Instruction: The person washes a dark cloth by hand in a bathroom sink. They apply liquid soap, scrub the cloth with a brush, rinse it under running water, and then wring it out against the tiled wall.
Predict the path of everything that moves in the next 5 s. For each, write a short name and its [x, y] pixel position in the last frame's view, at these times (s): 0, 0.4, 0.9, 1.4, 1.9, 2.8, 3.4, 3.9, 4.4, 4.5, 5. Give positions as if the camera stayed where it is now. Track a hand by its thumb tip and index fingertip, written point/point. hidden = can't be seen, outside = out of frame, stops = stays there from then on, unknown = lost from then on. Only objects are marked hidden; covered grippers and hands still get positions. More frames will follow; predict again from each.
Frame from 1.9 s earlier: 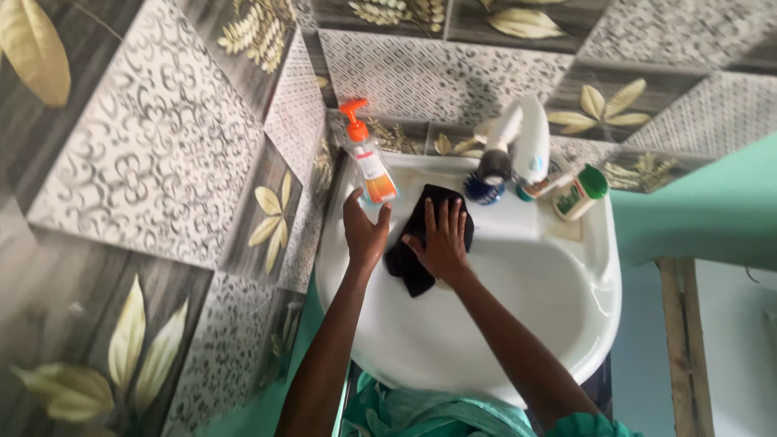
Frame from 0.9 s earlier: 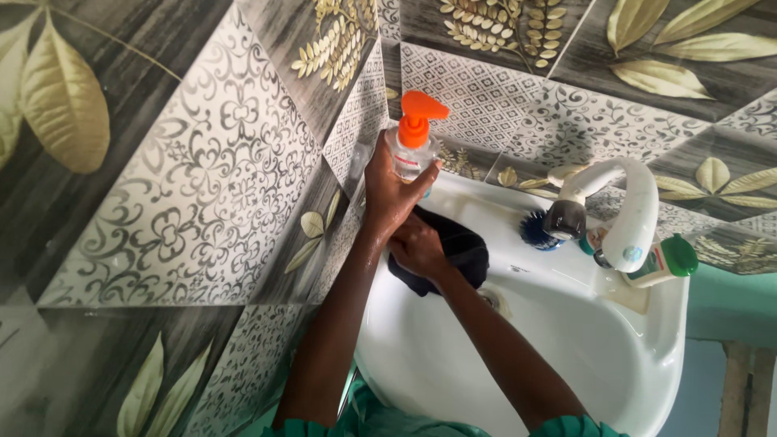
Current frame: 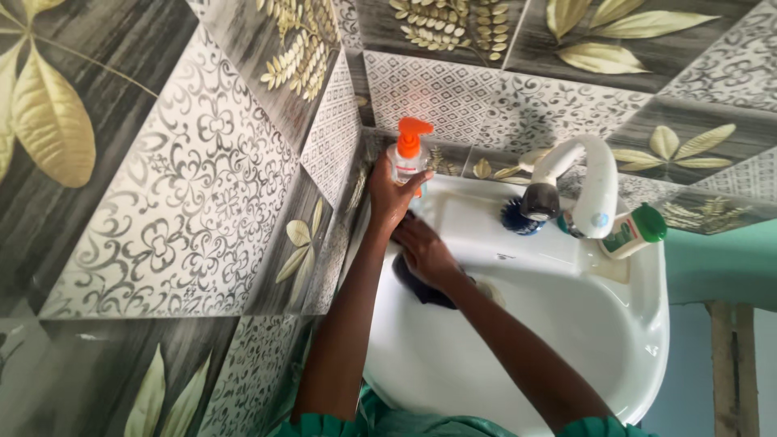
black cloth: [422, 277] [432, 309] [440, 354] [594, 353] [523, 384] [483, 331] [544, 296] [576, 288] [533, 264] [520, 247] [516, 238]
soap bottle with orange pump: [409, 166] [423, 188] [429, 170] stops
blue scrub brush: [521, 215] [521, 215] [521, 215] [521, 215] [521, 215] [521, 215] [521, 215] [536, 220] [453, 221] [429, 234] [434, 250]
left hand: [431, 173]/[406, 151] [434, 198]/[403, 173] [411, 317]/[396, 286] [457, 387]/[446, 349] [486, 416]/[503, 385] [470, 303]/[474, 297] [504, 282]/[499, 267] [557, 239]/[546, 202] [506, 236]/[457, 197] [485, 243]/[432, 212] [479, 262]/[432, 230]
right hand: [408, 251]/[394, 231] [389, 340]/[368, 339] [439, 415]/[437, 429] [638, 417]/[635, 428] [536, 435]/[514, 412] [524, 316]/[521, 289] [598, 281]/[585, 284] [605, 284]/[608, 265] [516, 257]/[533, 236] [487, 253]/[496, 229] [493, 232]/[499, 207]

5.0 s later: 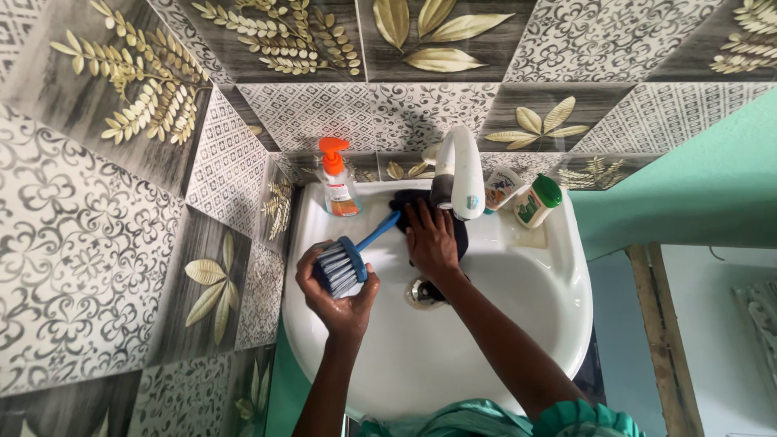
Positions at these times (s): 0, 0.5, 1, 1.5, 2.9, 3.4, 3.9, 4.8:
black cloth: [432, 231] [468, 249] [492, 254] [490, 256] [479, 213] [532, 243] [509, 293] [530, 212]
blue scrub brush: [345, 262] [372, 219] [376, 216] [406, 228] hidden [436, 206] stops
green-capped bottle and white tube: [522, 197] [522, 197] [522, 197] [522, 197] [538, 186] [509, 186] [499, 201] [487, 186]
left hand: [372, 268]/[318, 250] [396, 226]/[346, 204] [401, 224]/[350, 206] [435, 236]/[383, 211] [560, 200]/[541, 175] [537, 192]/[517, 177] [525, 207]/[505, 194] [512, 195]/[492, 178]
right hand: [410, 230]/[411, 205] [475, 256]/[457, 230] [500, 258]/[490, 239] [494, 258]/[484, 241] [467, 243]/[474, 210] [522, 215]/[535, 192] [524, 256]/[534, 260] [499, 210]/[518, 196]

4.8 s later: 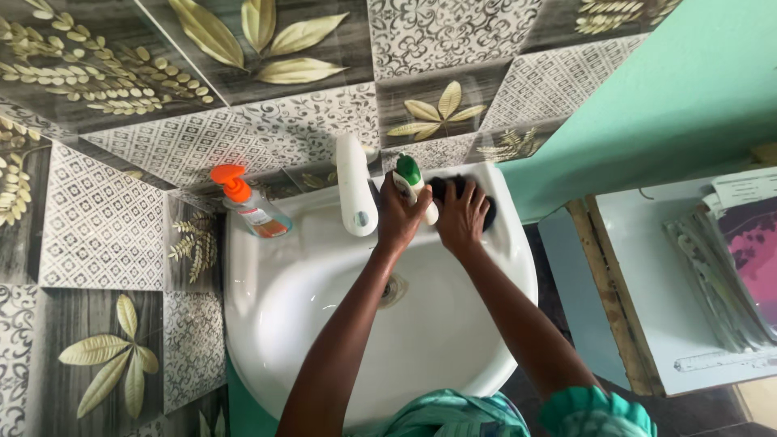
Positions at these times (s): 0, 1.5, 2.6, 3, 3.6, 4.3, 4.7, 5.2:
black cloth: [464, 202] [506, 194] [515, 333] [433, 434] outside [204, 299] [216, 308] [269, 285]
soap bottle with orange pump: [253, 209] [253, 209] [253, 209] [253, 209] [253, 209] [253, 209] [253, 209] [251, 231]
green-capped bottle and white tube: [413, 186] [467, 175] [459, 189] stops
left hand: [430, 193]/[411, 179] [475, 180]/[466, 157] [443, 293]/[423, 269] [399, 364]/[383, 342] [255, 404]/[240, 397] [197, 316]/[202, 307] [212, 310]/[211, 313] [240, 259]/[198, 253]
right hand: [434, 205]/[449, 188] [499, 204]/[518, 179] [502, 352]/[517, 321] outside/[433, 418] outside/[290, 433] [209, 311]/[209, 288] [210, 329]/[197, 311] [267, 294]/[274, 257]

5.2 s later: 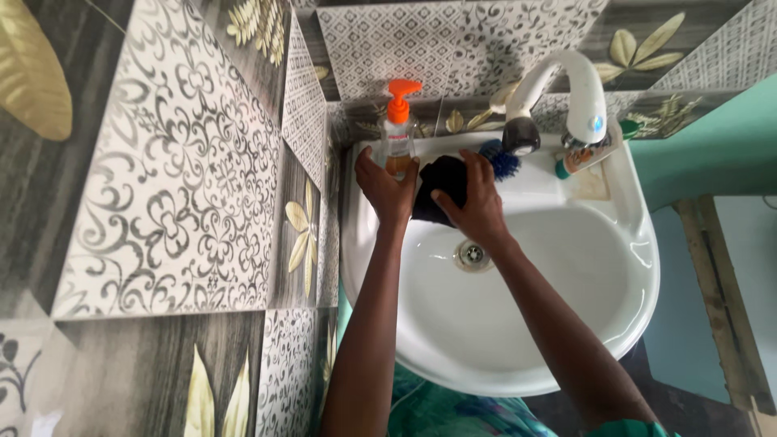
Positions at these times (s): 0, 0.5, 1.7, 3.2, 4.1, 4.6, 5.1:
black cloth: [442, 189] [456, 172] [441, 160] [468, 278] [565, 285] [521, 318] [464, 304]
soap bottle with orange pump: [397, 140] [383, 119] [360, 121] [413, 138] stops
left hand: [415, 157]/[370, 144] [408, 119]/[373, 107] [387, 117]/[351, 107] [417, 182]/[374, 166] [447, 244]/[440, 231] [453, 248]/[445, 235] [471, 253]/[453, 261]
right hand: [437, 199]/[455, 159] [428, 186]/[427, 153] [435, 180]/[442, 152] [462, 311]/[449, 280] [538, 293]/[548, 260] [505, 325]/[499, 294] [461, 305]/[464, 274]

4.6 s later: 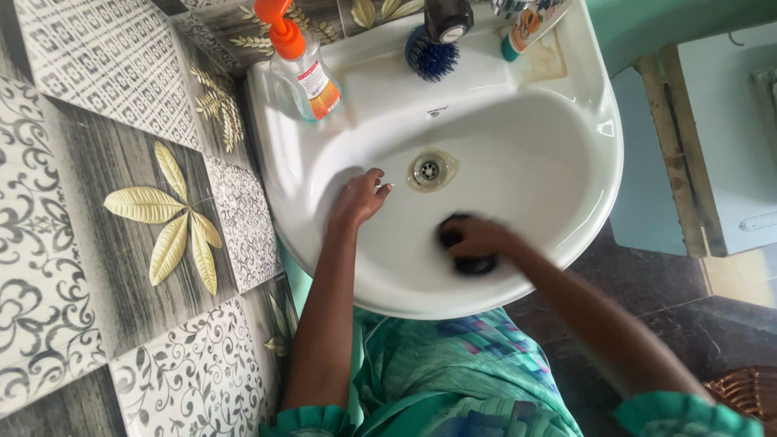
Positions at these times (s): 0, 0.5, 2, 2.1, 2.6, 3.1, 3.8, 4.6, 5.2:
black cloth: [469, 245] [407, 244] [442, 156] [442, 160] [469, 173] [458, 168] [458, 152] [487, 146] [431, 167]
dark tap knob: [448, 17] [448, 17] [448, 17] [448, 17] [448, 17] [448, 17] [448, 17] [448, 17] [435, 31]
left hand: [389, 188]/[379, 175] [408, 189]/[394, 200] [433, 139]/[440, 131] [429, 138]/[437, 130] [431, 151]/[440, 130] [425, 149]/[419, 137] [468, 127]/[466, 105] [447, 147]/[447, 125] [437, 158]/[426, 124]
right hand: [453, 255]/[446, 226] [403, 245]/[403, 213] [469, 150]/[459, 123] [463, 155]/[461, 131] [453, 148]/[462, 127] [484, 158]/[490, 146] [467, 140]/[469, 112] [517, 128]/[516, 114] [464, 37]/[468, 22]

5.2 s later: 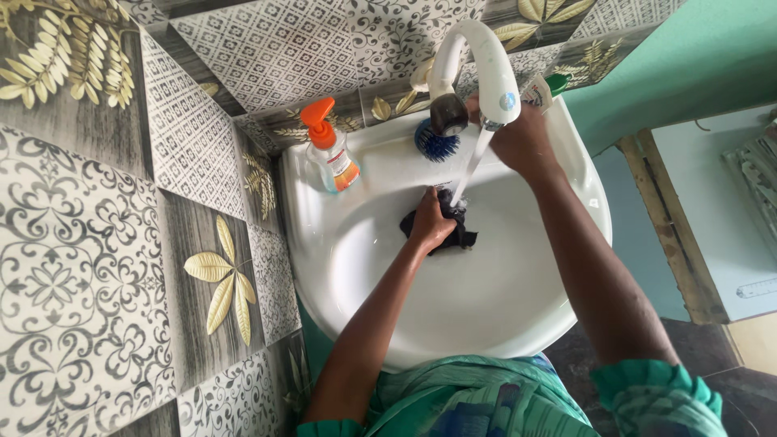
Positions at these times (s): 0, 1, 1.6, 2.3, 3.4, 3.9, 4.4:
black cloth: [444, 226] [449, 219] [464, 221] [475, 236] [466, 276] [449, 244] [473, 261]
left hand: [450, 218]/[440, 187] [462, 215]/[447, 188] [468, 197]/[464, 186] [477, 195]/[459, 176] [466, 194]/[468, 213] [447, 179]/[451, 199] [465, 234]/[525, 220]
right hand: [473, 121]/[477, 107] [437, 112]/[468, 101] [490, 154]/[455, 166] [450, 239]/[461, 238] [440, 253]/[449, 266] [435, 257]/[453, 234] [492, 269]/[454, 261]

